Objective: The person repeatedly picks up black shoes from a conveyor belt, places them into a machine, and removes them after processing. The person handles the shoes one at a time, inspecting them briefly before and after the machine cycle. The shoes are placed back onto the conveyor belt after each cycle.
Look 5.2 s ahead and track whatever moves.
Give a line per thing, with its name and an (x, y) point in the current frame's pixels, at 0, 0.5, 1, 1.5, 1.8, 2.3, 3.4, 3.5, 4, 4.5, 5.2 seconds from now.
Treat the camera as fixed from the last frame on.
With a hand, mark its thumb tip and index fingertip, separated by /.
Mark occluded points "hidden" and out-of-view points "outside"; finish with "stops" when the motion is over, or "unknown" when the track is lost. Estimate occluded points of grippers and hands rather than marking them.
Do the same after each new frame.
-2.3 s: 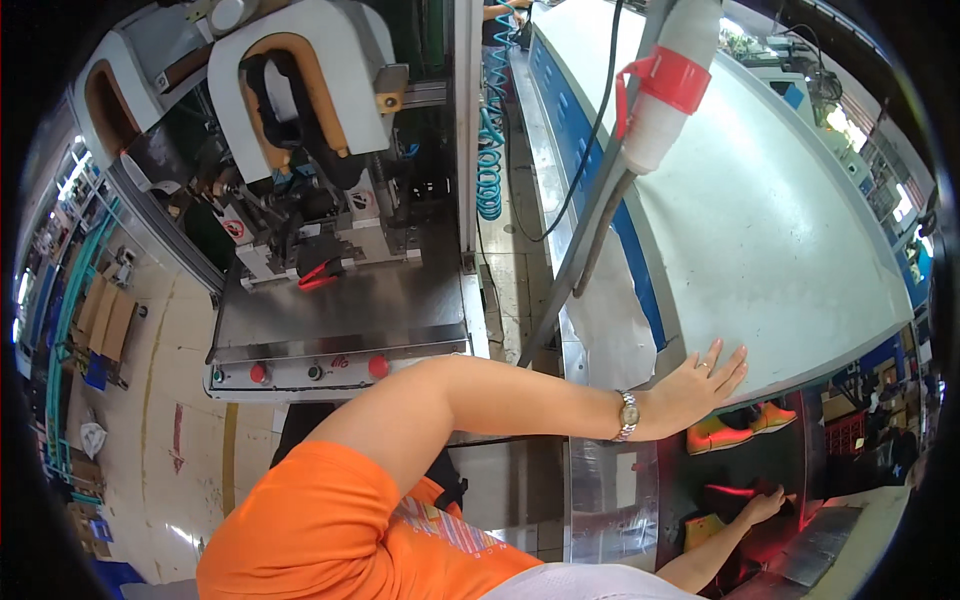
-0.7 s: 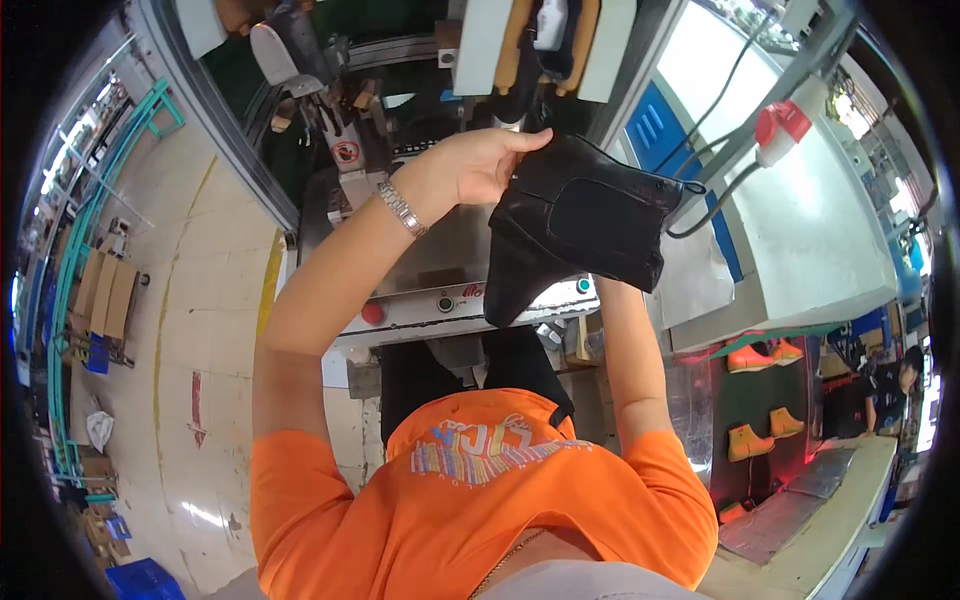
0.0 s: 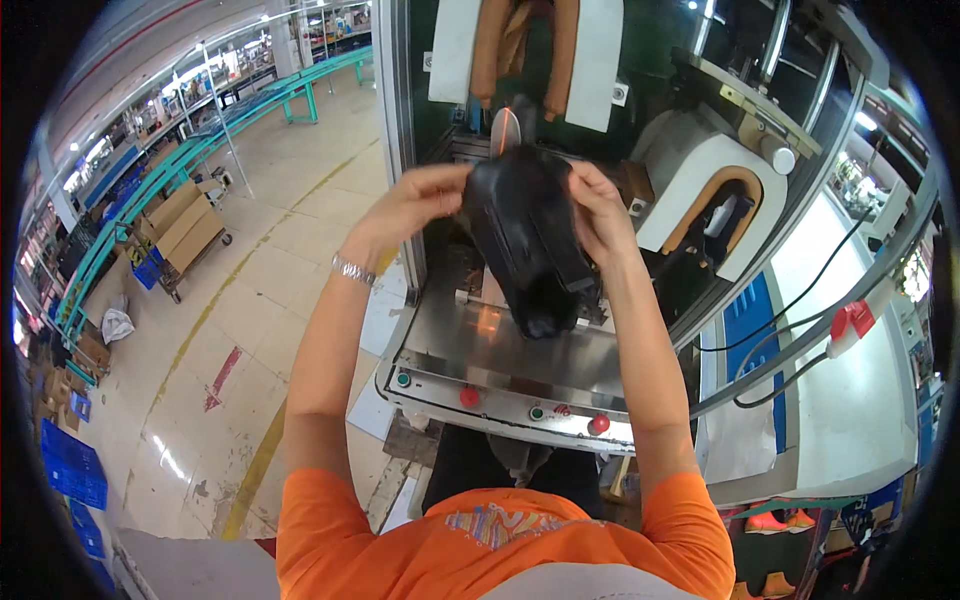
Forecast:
black ankle boot: (528, 237) (514, 168) (518, 181) (512, 179) (510, 165) (510, 146) (511, 146) (512, 146) (505, 161) stops
black ankle boot: (711, 232) (711, 232) (711, 232) (711, 232) (711, 232) (711, 232) (711, 232) (711, 232) (711, 232) (713, 263) (685, 389)
left hand: (463, 194)/(478, 162) (482, 132)/(482, 122) (477, 140)/(477, 133) (482, 177)/(505, 147) (477, 206)/(493, 177) (482, 223)/(506, 195) (485, 232)/(502, 209) (480, 230)/(501, 203) (388, 369)/(370, 350) (426, 363)/(414, 336) (665, 478)/(674, 420)
right hand: (572, 175)/(564, 164) (554, 125)/(554, 120) (560, 135)/(564, 132) (525, 250)/(518, 252) (522, 238)/(517, 243) (513, 231)/(510, 237) (516, 239)/(511, 244) (514, 237)/(509, 243) (713, 318)/(719, 309) (762, 295)/(767, 278) (725, 415)/(737, 401)

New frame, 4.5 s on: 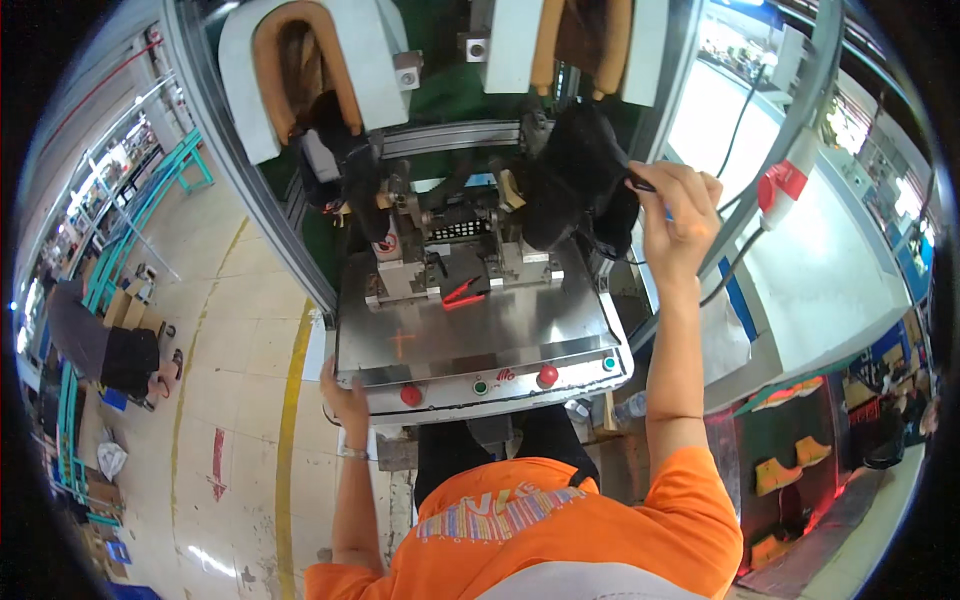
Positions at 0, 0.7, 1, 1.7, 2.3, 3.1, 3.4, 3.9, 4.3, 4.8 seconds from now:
black ankle boot: (579, 180) (595, 322) (623, 369) (766, 456) (806, 402) stops
black ankle boot: hidden hidden (788, 493) (769, 503) (763, 506) (733, 411) (678, 353) (645, 326) (578, 170) (591, 178)
left hand: (359, 381)/(337, 360) (619, 416)/(602, 355) (616, 390)/(622, 372) (570, 422)/(568, 425) (495, 413)/(500, 413) (664, 414)/(679, 418) (631, 388)/(634, 361) (556, 282)/(570, 268) (531, 125)/(533, 121) (589, 241)/(599, 210)
right hand: (645, 193)/(641, 173) (635, 342)/(643, 323) (656, 372)/(697, 333) (790, 437)/(788, 441) (754, 520)/(757, 527) (680, 501)/(694, 484) (687, 401)/(674, 373) (660, 274)/(639, 267) (612, 123)/(604, 123) (598, 260)/(565, 247)

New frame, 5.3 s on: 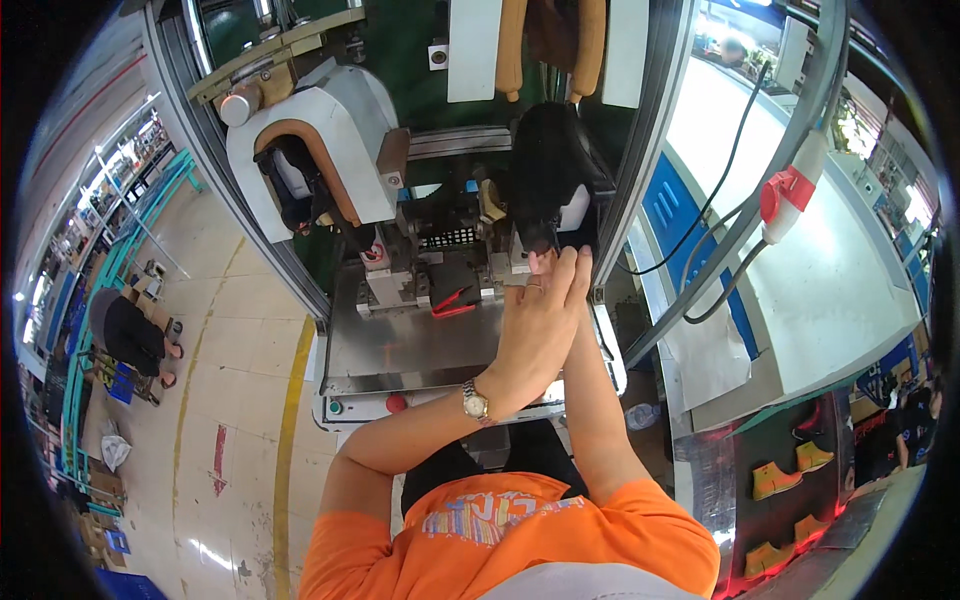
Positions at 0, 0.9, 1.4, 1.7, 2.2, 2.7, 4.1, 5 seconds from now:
black ankle boot: (300, 186) (300, 186) (300, 186) (300, 186) (300, 186) (300, 186) (315, 186) (648, 430)
left hand: (570, 308)/(581, 254) (552, 312)/(577, 264) (407, 351)/(405, 333) (344, 393)/(335, 383) (347, 393)/(333, 387) (344, 396)/(337, 390) (259, 140)/(256, 130) (714, 380)/(742, 352)
right hand: (565, 253)/(549, 245) (546, 249)/(540, 245) (614, 354)/(630, 343) (617, 372)/(635, 351) (633, 357)/(640, 350) (634, 361)/(636, 357) (636, 369)/(640, 365) (675, 450)/(665, 424)

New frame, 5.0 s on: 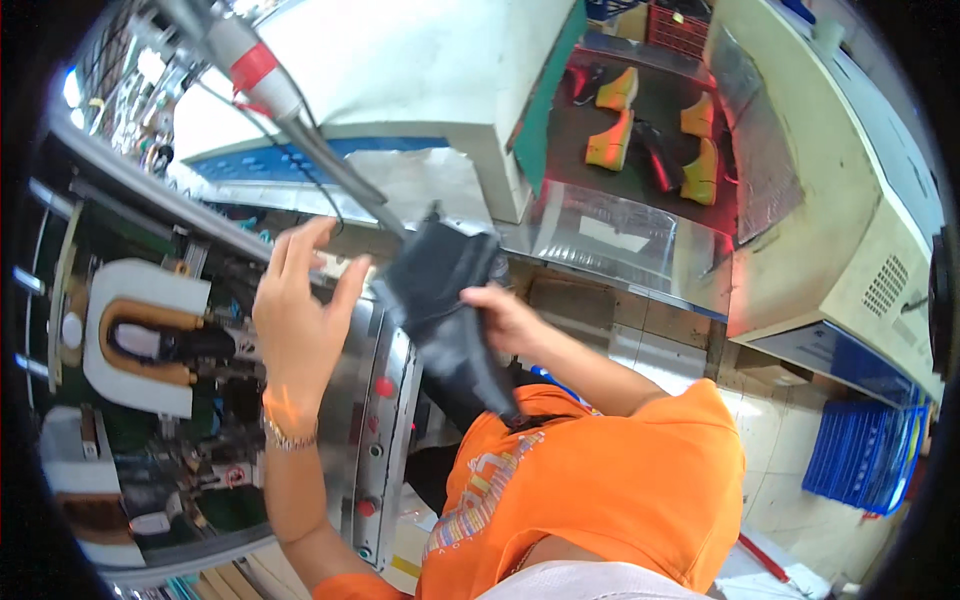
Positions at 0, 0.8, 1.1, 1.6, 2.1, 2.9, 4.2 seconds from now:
black ankle boot: (447, 307) (575, 127) (575, 127) (575, 127) (575, 127) hidden hidden
black ankle boot: (657, 154) (651, 154) (663, 146) (566, 216) (250, 452) (245, 581) (160, 513)
left hand: (347, 270)/(325, 227) (340, 442)/(334, 426) (355, 424)/(350, 411) (518, 318)/(546, 309) (298, 394)/(319, 345) (290, 502)/(287, 477) (135, 502)/(130, 497)
right hand: (466, 298)/(445, 289) (659, 183)/(668, 181) (667, 159)/(664, 163) (610, 171)/(605, 172) (455, 417)/(445, 411) (276, 452)/(263, 455) (129, 446)/(127, 443)

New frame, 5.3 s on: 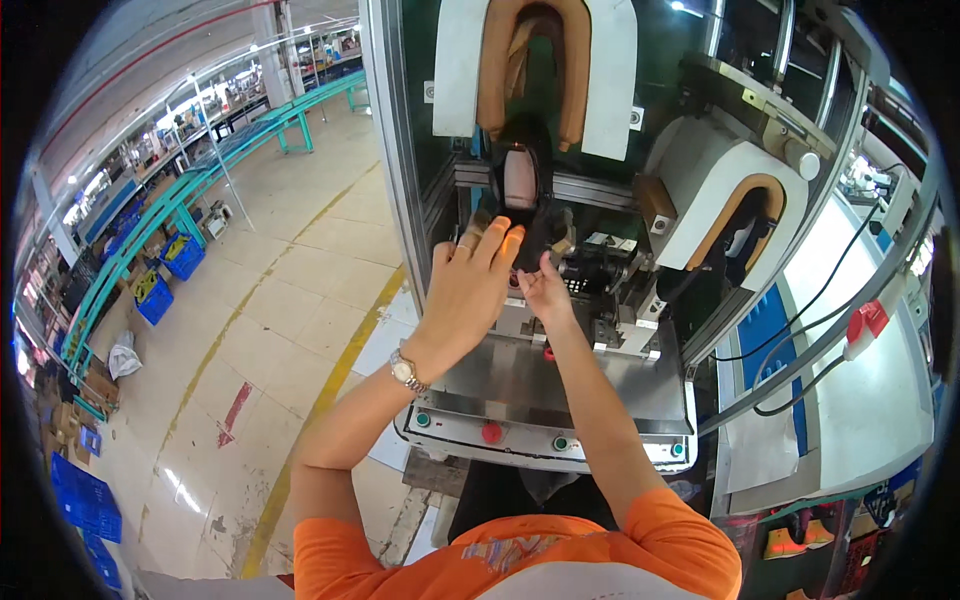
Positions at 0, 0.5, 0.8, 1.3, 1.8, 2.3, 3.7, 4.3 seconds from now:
black ankle boot: (735, 247) (735, 247) (735, 247) (735, 247) (735, 247) (740, 283) (716, 555) (830, 545)
left hand: (491, 269)/(510, 230) (486, 280)/(509, 236) (493, 286)/(512, 245) (507, 283)/(513, 239) (412, 419)/(389, 402) (460, 400)/(447, 373) (658, 505)/(651, 511) (598, 471)/(604, 472)
right hand: (545, 254)/(532, 252) (535, 255)/(526, 258) (542, 256)/(533, 259) (536, 271)/(532, 272) (768, 371)/(773, 368) (781, 328)/(788, 307) (720, 552)/(720, 550) (778, 557)/(784, 558)

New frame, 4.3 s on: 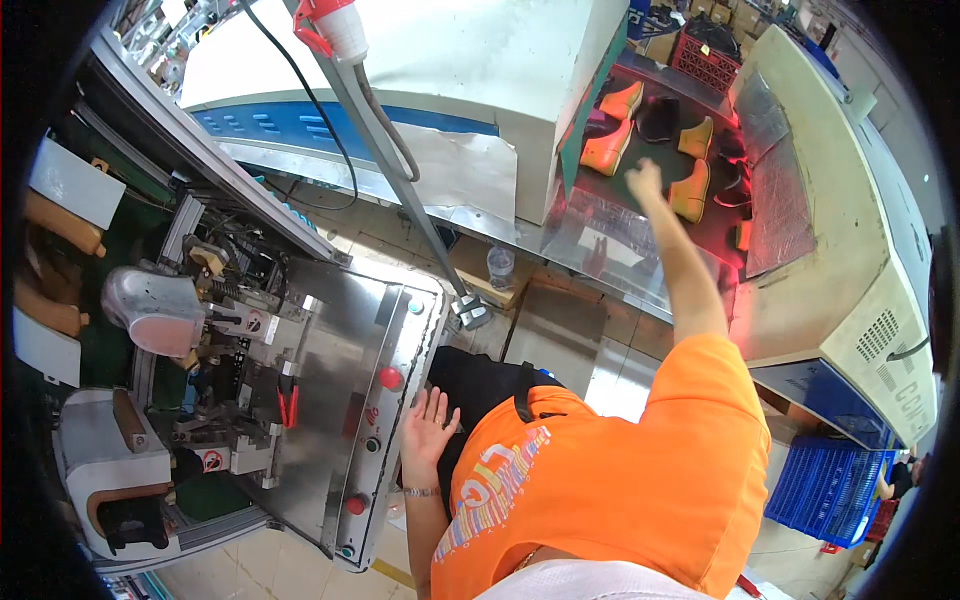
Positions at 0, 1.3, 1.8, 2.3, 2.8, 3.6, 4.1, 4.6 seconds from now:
left hand: (419, 402)/(424, 392) (397, 407)/(387, 400) (400, 403)/(396, 401) (399, 404)/(396, 402) (400, 404)/(397, 402) (400, 406)/(397, 405) (401, 405)/(398, 403) (411, 397)/(401, 392)
right hand: (634, 172)/(640, 164) (415, 277)/(410, 275) (416, 275)/(413, 275) (416, 277)/(412, 275) (417, 278)/(412, 276) (419, 280)/(412, 277) (420, 280)/(412, 276) (428, 267)/(419, 259)

